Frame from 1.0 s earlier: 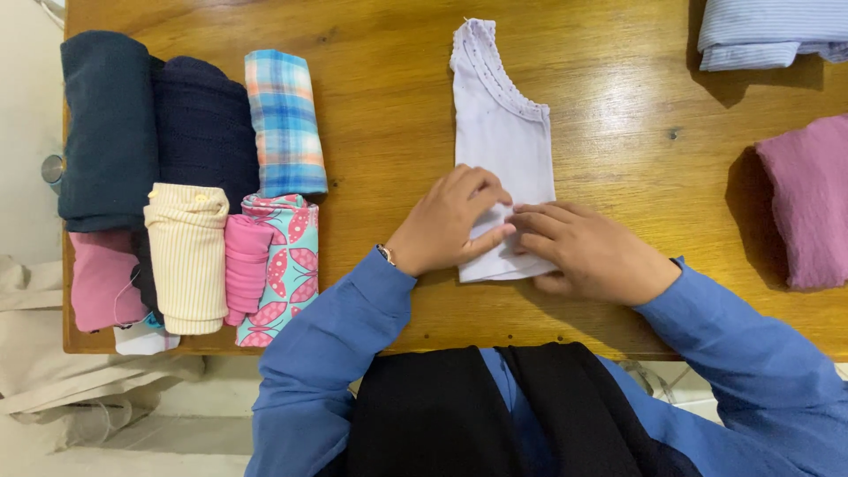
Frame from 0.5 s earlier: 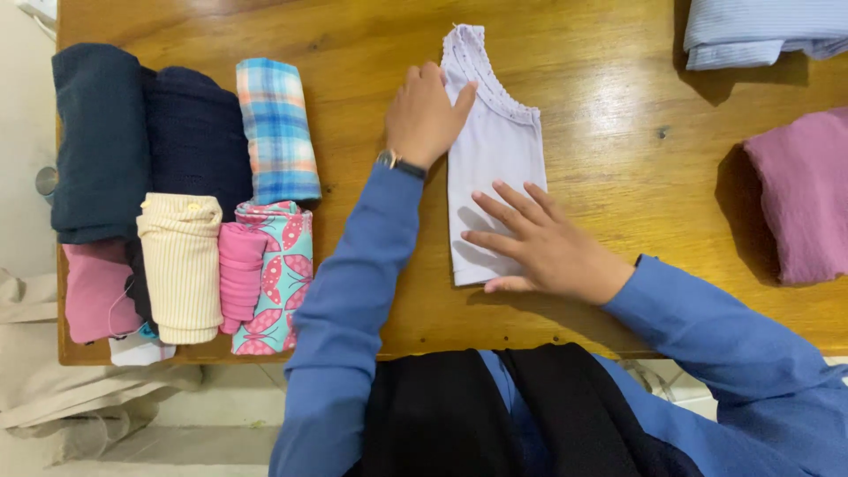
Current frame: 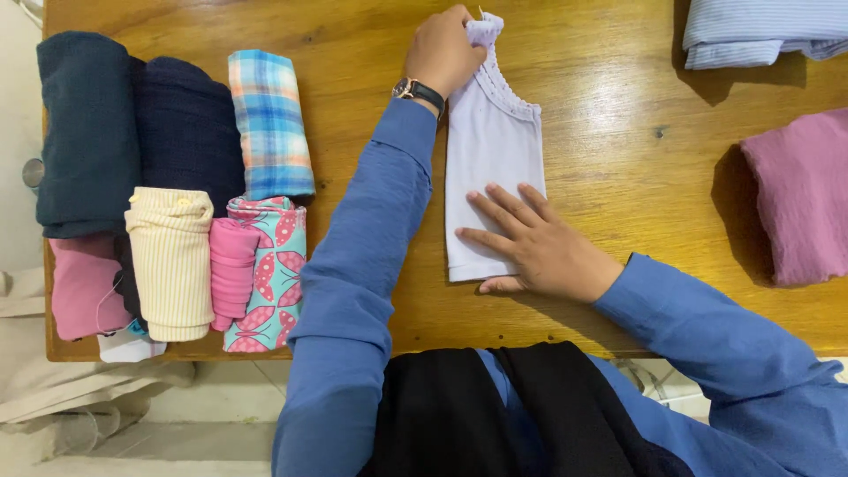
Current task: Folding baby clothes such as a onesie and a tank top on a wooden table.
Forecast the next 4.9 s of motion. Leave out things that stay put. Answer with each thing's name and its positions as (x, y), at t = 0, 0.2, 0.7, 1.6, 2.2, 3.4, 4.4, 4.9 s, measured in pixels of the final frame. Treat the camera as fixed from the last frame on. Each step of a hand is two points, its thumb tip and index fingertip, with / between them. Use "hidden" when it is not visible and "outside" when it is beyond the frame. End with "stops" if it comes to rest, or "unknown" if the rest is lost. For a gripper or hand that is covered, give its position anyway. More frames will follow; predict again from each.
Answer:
white lace-trimmed baby tank top: (494, 167) (493, 164) (498, 190) (500, 196) (498, 196) (493, 193) (499, 197) (500, 209)
left hand: (482, 49)/(468, 26) (488, 41)/(474, 14) (492, 165)/(519, 139) (488, 196)/(476, 185) (482, 187)/(469, 178) (457, 166)/(474, 150) (472, 156)/(457, 124) (458, 170)/(470, 155)
right hand: (481, 293)/(460, 229) (481, 292)/(460, 228) (483, 291)/(466, 220) (543, 181)/(528, 156) (505, 208)/(509, 171) (476, 233)/(469, 203) (527, 141)/(544, 119) (553, 159)/(539, 161)

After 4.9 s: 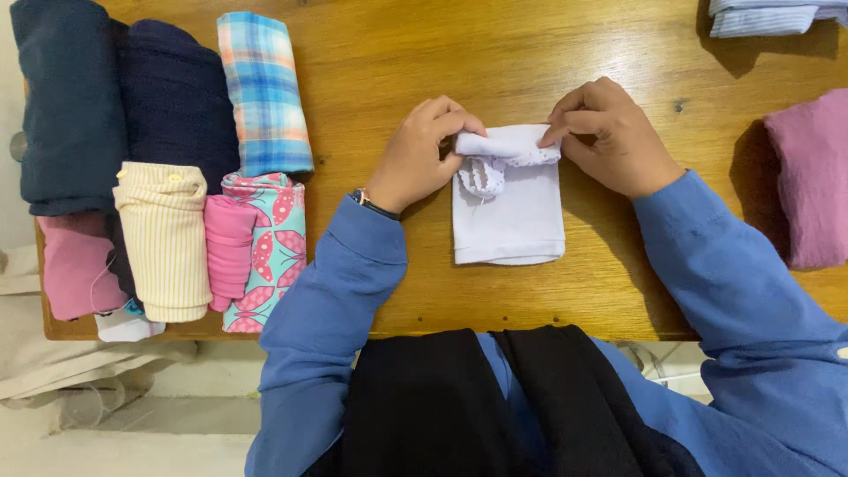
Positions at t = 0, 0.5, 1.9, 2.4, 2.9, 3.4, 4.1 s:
white lace-trimmed baby tank top: (509, 192) (509, 195) (510, 217) (508, 222) (513, 232) (517, 235) (451, 251)
left hand: (465, 150)/(477, 135) (484, 161)/(476, 148) (484, 216)/(474, 195) (483, 218)/(486, 172) (479, 230)/(506, 200) (499, 238)/(514, 193) (446, 278)/(425, 243)
right hand: (565, 138)/(550, 140) (548, 152)/(544, 143) (525, 203)/(537, 188) (532, 205)/(533, 176) (542, 222)/(528, 205) (537, 267)/(540, 223) (498, 255)/(466, 233)

